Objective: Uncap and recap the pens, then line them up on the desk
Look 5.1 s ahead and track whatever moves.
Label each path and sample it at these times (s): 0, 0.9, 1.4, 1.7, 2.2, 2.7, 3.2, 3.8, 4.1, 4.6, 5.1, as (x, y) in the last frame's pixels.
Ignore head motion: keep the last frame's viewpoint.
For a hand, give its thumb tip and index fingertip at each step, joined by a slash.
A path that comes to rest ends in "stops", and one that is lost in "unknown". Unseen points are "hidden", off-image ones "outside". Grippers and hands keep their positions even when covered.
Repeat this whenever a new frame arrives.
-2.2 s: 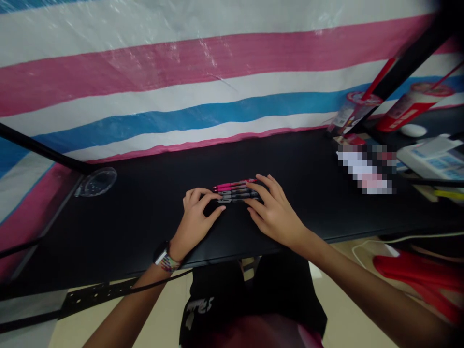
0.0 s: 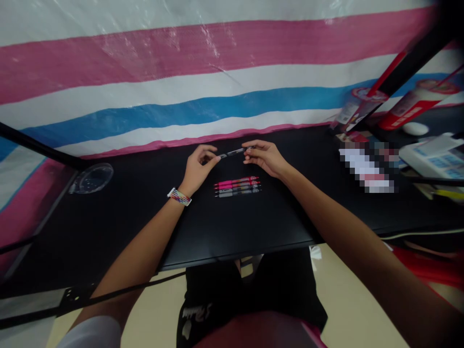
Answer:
left hand: (220, 155)/(217, 155) (212, 152)/(208, 151) (205, 149)/(205, 145) (214, 152)/(214, 158) (220, 156)/(214, 142) (217, 151)/(217, 151) (217, 152)/(218, 157) (220, 155)/(219, 151) (220, 155)/(219, 151) (220, 155)/(220, 151) (222, 157)/(220, 155)
right hand: (245, 150)/(243, 146) (247, 148)/(247, 146) (256, 143)/(256, 139) (246, 151)/(245, 147) (245, 151)/(243, 148) (245, 151)/(244, 148) (255, 144)/(240, 143) (254, 145)/(245, 144) (255, 142)/(244, 144) (255, 142)/(246, 143) (246, 150)/(243, 147)

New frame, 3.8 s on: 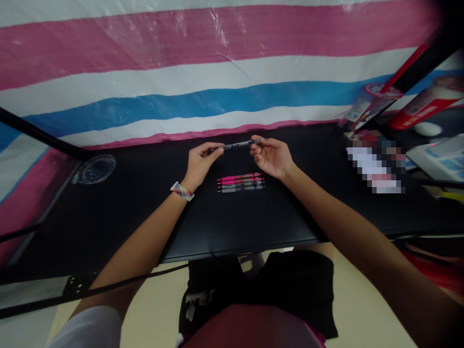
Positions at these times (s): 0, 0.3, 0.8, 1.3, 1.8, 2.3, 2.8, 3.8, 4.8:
black and grey pen: (238, 145) (238, 144) (239, 144) (238, 149) (240, 173) (242, 176) (243, 177) (239, 176) (239, 176)
black and grey pen: (241, 189) (241, 189) (241, 189) (241, 189) (241, 189) (241, 189) (241, 189) (243, 185) (239, 152)
left hand: (224, 150)/(223, 145) (224, 149)/(224, 145) (224, 149)/(224, 146) (226, 152)/(224, 150) (227, 170)/(226, 171) (227, 173)/(226, 174) (227, 172)/(228, 173) (226, 158)/(229, 166) (228, 158)/(228, 154)
right hand: (260, 140)/(251, 139) (261, 137)/(249, 139) (261, 137)/(251, 138) (251, 145)/(248, 142) (254, 170)/(253, 168) (256, 172)/(252, 170) (257, 171)/(253, 170) (246, 188)/(247, 188) (250, 148)/(251, 149)

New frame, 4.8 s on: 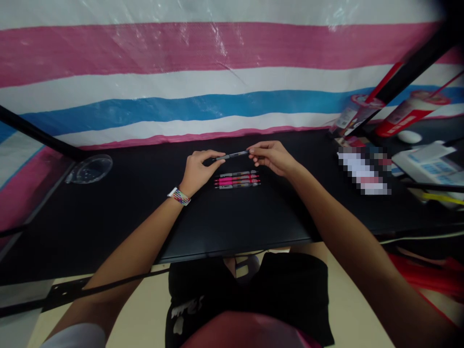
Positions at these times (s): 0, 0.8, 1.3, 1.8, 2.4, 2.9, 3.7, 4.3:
black and grey pen: (236, 155) (233, 154) (234, 150) (232, 149) (239, 141) (233, 150) stops
left hand: (225, 160)/(226, 156) (218, 149)/(218, 165) (221, 153)/(217, 151) (218, 153)/(214, 150) (210, 148)/(209, 144) (214, 148)/(213, 163) (220, 152)/(218, 146) (221, 151)/(221, 155)
right hand: (247, 151)/(248, 152) (246, 152)/(248, 149) (249, 148)/(252, 147) (249, 148)/(252, 147) (260, 140)/(262, 139) (250, 148)/(252, 146) (250, 149)/(252, 148) (256, 144)/(244, 143)

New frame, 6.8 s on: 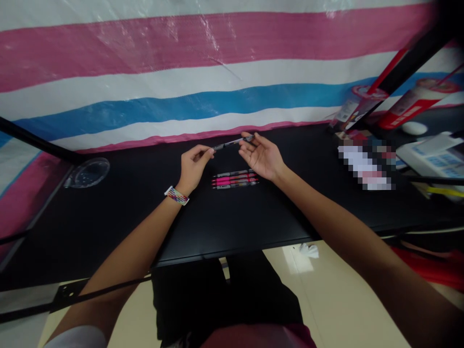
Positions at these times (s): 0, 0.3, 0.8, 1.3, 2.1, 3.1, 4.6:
black and grey pen: (231, 144) (229, 148) (234, 163) (236, 168) stops
black and grey pen: (235, 186) (235, 186) (235, 186) (235, 186) (235, 186) (233, 188) (230, 150)
left hand: (215, 149)/(215, 154) (214, 148)/(215, 155) (221, 162)/(220, 163) (223, 170)/(223, 171) (220, 169)/(222, 171) (220, 162)/(223, 165) (219, 155)/(215, 154)
right hand: (252, 131)/(241, 137) (243, 144)/(244, 145) (248, 166)/(248, 163) (253, 167)/(249, 168) (248, 162)/(247, 164) (236, 189)/(232, 192) (246, 149)/(248, 147)

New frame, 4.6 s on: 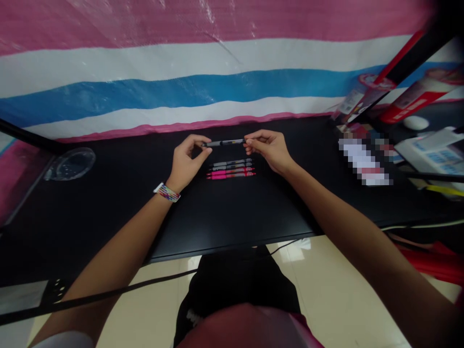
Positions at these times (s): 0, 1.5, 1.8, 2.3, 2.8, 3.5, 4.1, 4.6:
black and grey pen: (226, 142) (231, 135) (231, 134) (226, 143) (226, 144) (228, 145) (227, 143) (227, 141)
left hand: (214, 147)/(210, 145) (200, 140)/(201, 137) (201, 140)/(200, 137) (204, 142)/(205, 156) (216, 152)/(206, 131) (214, 149)/(214, 146) stops
right hand: (244, 141)/(245, 139) (255, 134)/(257, 130) (256, 133)/(259, 129) (245, 144)/(246, 139) (244, 144)/(245, 140) (244, 144)/(246, 141) (251, 136)/(241, 135) (254, 131)/(241, 133)

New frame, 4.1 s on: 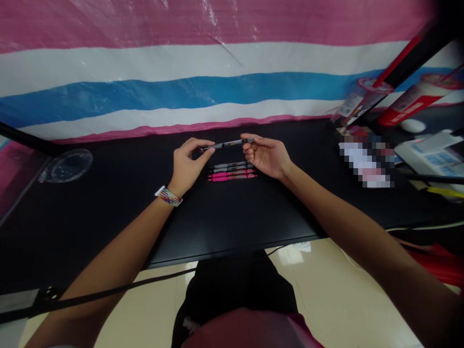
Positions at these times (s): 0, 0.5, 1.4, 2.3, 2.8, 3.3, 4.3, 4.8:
black and grey pen: (229, 144) (230, 143) (230, 143) (231, 162) stops
pink pen: (233, 177) (233, 177) (233, 177) (233, 177) (233, 177) (233, 177) (228, 185) (233, 151)
left hand: (215, 149)/(214, 145) (216, 148)/(214, 145) (214, 149)/(213, 146) (216, 162)/(220, 161) (210, 153)/(216, 149) (213, 148)/(217, 146) (213, 147)/(218, 150) (224, 154)/(222, 155)
right hand: (252, 138)/(242, 137) (255, 133)/(242, 135) (252, 133)/(243, 135) (249, 158)/(243, 159) (252, 146)/(243, 145) (247, 151)/(237, 144) (229, 187)/(222, 189) (246, 141)/(245, 148)

